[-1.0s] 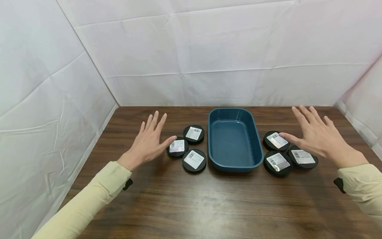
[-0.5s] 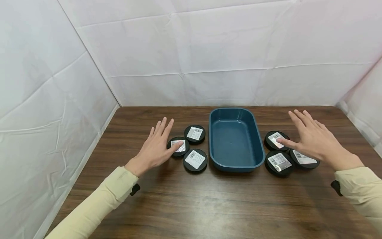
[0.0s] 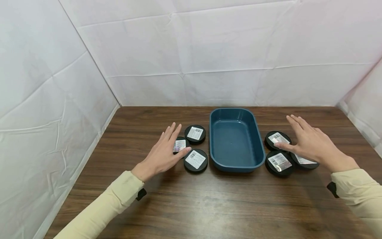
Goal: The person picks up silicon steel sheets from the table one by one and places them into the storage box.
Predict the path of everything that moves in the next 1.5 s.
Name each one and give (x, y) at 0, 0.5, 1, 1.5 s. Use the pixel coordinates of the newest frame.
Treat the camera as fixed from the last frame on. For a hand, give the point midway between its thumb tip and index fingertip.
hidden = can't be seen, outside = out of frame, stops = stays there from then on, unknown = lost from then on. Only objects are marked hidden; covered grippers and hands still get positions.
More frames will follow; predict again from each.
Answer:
left hand: (187, 135) (196, 141) (201, 148) (211, 152)

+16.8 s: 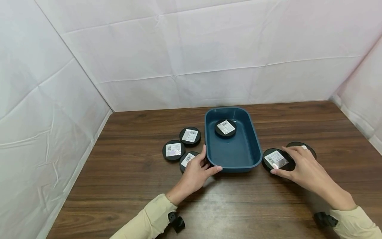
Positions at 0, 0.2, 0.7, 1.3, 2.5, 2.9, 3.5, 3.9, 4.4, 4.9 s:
black round silicon steel sheet with white label: (276, 161) (276, 161) (276, 161) (278, 163) (279, 156) (281, 149) (278, 144) (272, 140) (258, 137) (246, 138)
right hand: (274, 158) (273, 159) (272, 159) (275, 162) (277, 154) (277, 147) (275, 142) (267, 137) (255, 135) (245, 137)

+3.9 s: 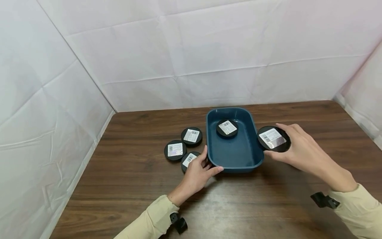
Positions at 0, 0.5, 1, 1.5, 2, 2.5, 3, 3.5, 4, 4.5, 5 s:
black round silicon steel sheet with white label: (273, 140) (260, 137) (248, 138) (239, 141) (235, 145) (233, 147) (230, 149) stops
right hand: (269, 138) (256, 135) (246, 137) (239, 141) (235, 144) (233, 146) (231, 149) stops

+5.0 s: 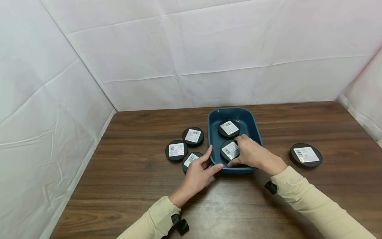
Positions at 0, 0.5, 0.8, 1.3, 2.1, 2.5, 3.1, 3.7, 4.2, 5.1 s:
right hand: (231, 151) (232, 149) (233, 148) (234, 144) (237, 141) (238, 141) (242, 143) (244, 142) (247, 144) (254, 144)

